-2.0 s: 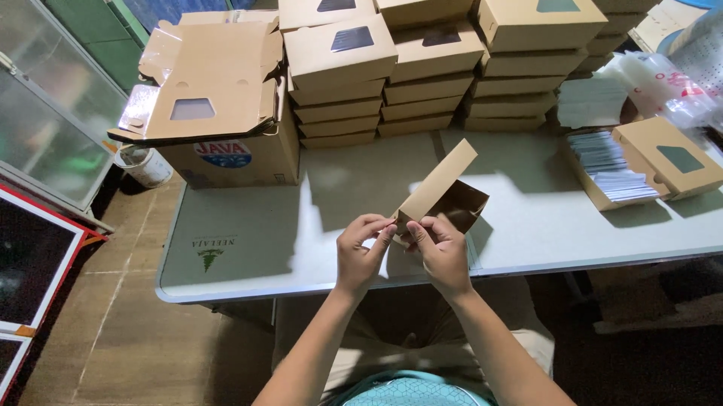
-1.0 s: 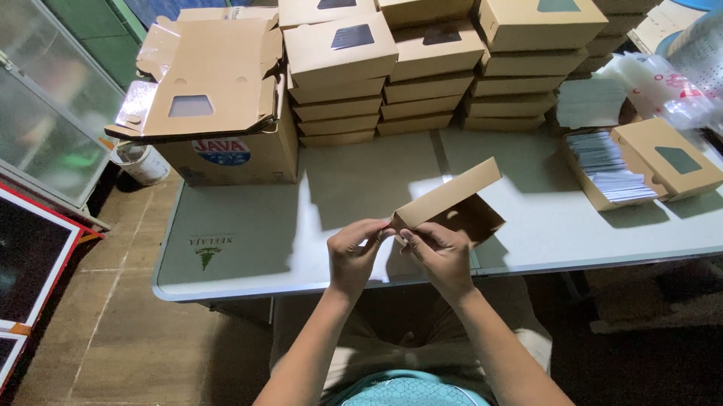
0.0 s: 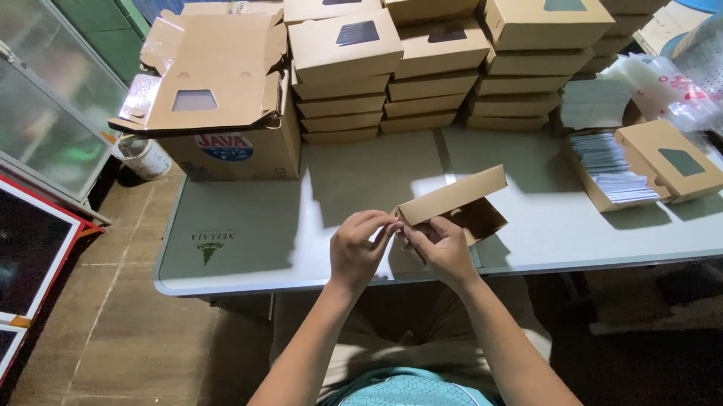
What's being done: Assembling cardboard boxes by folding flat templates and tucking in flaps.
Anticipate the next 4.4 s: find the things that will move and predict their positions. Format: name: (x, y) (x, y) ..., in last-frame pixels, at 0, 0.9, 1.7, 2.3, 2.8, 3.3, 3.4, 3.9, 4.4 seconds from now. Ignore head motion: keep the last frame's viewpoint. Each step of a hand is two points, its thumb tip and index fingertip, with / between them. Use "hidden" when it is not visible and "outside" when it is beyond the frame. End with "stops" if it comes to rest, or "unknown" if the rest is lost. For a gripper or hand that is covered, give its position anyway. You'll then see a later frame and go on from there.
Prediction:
brown cardboard box with window lid: (452, 213) (452, 209) (449, 209) (445, 206) (433, 200) (431, 196) (429, 196) (420, 205) (420, 200)
left hand: (397, 223)/(398, 219) (401, 228)/(405, 220) (406, 227)/(410, 218) (408, 227)/(410, 212) (401, 244)/(385, 195) (389, 241)/(390, 201) (385, 239)/(385, 199) (378, 227)/(366, 181) (369, 189)/(361, 149)
right hand: (398, 226)/(404, 230) (408, 225)/(409, 228) (412, 222)/(413, 222) (406, 222)/(405, 219) (418, 212)/(417, 221) (397, 221)/(399, 218) (395, 222)/(398, 213) (434, 258)/(439, 248) (424, 259)/(420, 251)

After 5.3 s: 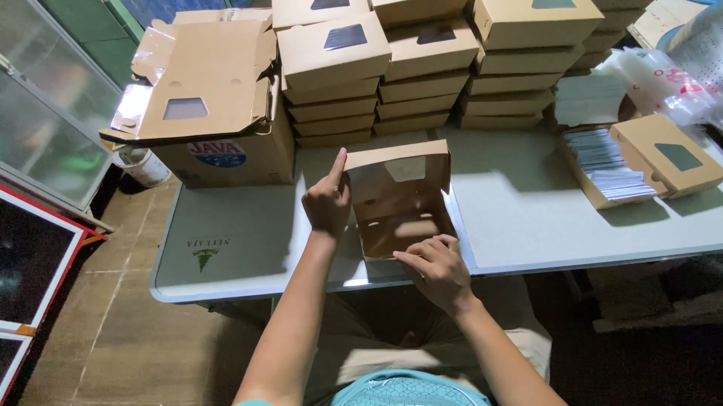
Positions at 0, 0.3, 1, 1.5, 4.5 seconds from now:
brown cardboard box with window lid: (401, 203) (403, 204) (404, 202) (398, 200) (385, 217)
left hand: (341, 174)/(343, 151) (343, 170)/(346, 149) (348, 184)/(349, 151) (352, 218)/(342, 190) (352, 234)/(336, 203)
right hand: (401, 261)/(399, 259) (401, 260)/(398, 259) (439, 212)/(446, 193) (435, 219)/(453, 185) (625, 83)/(629, 75)

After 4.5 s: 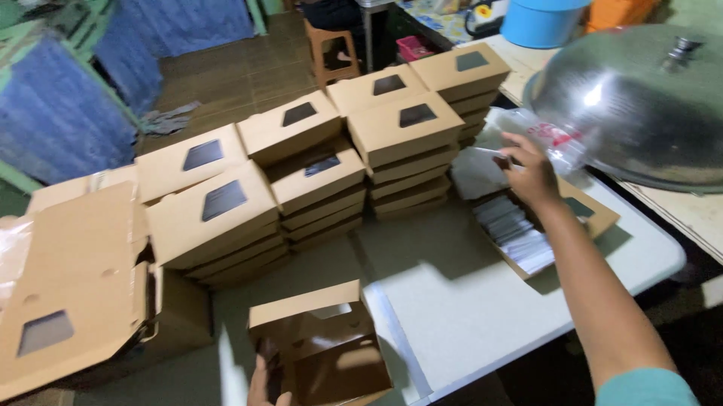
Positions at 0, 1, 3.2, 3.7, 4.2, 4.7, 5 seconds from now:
white paper napkin: (479, 170) (338, 380) (338, 364) stops
slim white wrapped packet: hidden hidden hidden hidden (537, 230) (344, 372) (325, 381)
right hand: (498, 161)/(498, 155) (308, 384)/(306, 378) (528, 242)/(527, 238) (533, 238)/(533, 238) (536, 234)/(532, 226) (364, 372)/(361, 367) (346, 384)/(348, 379)

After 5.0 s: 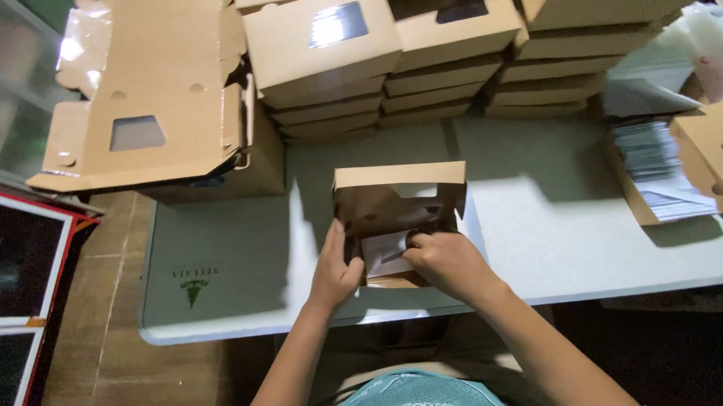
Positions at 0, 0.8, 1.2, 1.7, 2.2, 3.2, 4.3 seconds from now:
brown cardboard box with window lid: (399, 222) (406, 238) (409, 244) (401, 256) (397, 257) (401, 240) (397, 236)
left hand: (354, 262)/(344, 215) (339, 241)/(328, 210) (335, 265)/(348, 234) (348, 295)/(354, 235) (357, 288)/(351, 242) (435, 289)/(433, 257) (401, 283)/(410, 243)
right hand: (413, 266)/(418, 263) (455, 218)/(464, 211) (467, 229)/(457, 213) (447, 284)/(455, 237) (445, 296)/(457, 248) (433, 294)/(459, 249) (429, 285)/(437, 251)

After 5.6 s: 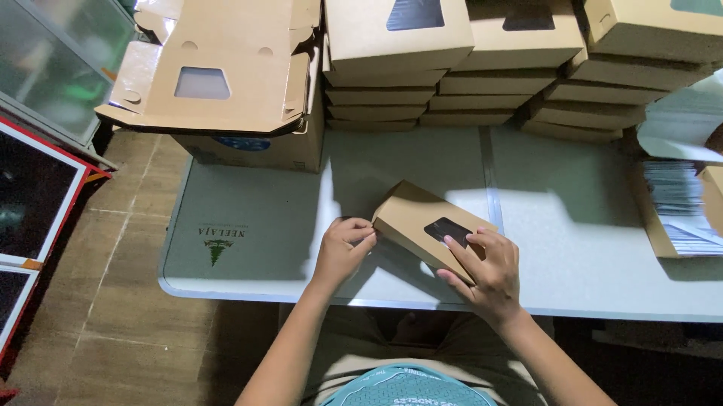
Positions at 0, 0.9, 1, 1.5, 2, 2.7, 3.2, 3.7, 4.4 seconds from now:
brown cardboard box with window lid: (433, 230) (436, 226) (439, 227) (443, 222) (444, 225) (442, 220) (439, 217) (445, 214) (489, 209)
left hand: (378, 236)/(377, 230) (377, 230)/(379, 225) (379, 229)/(382, 225) (393, 229)/(391, 222) (391, 236)/(378, 216) (407, 251)/(419, 217) (457, 268)/(471, 222) (413, 211)/(388, 201) (438, 220)/(431, 189)
right hand: (440, 270)/(447, 242) (431, 271)/(433, 243) (434, 260)/(427, 231) (408, 234)/(412, 202) (406, 242)/(409, 215) (469, 262)/(460, 241) (477, 265)/(467, 248) (481, 246)/(486, 223) (483, 250)/(496, 212)

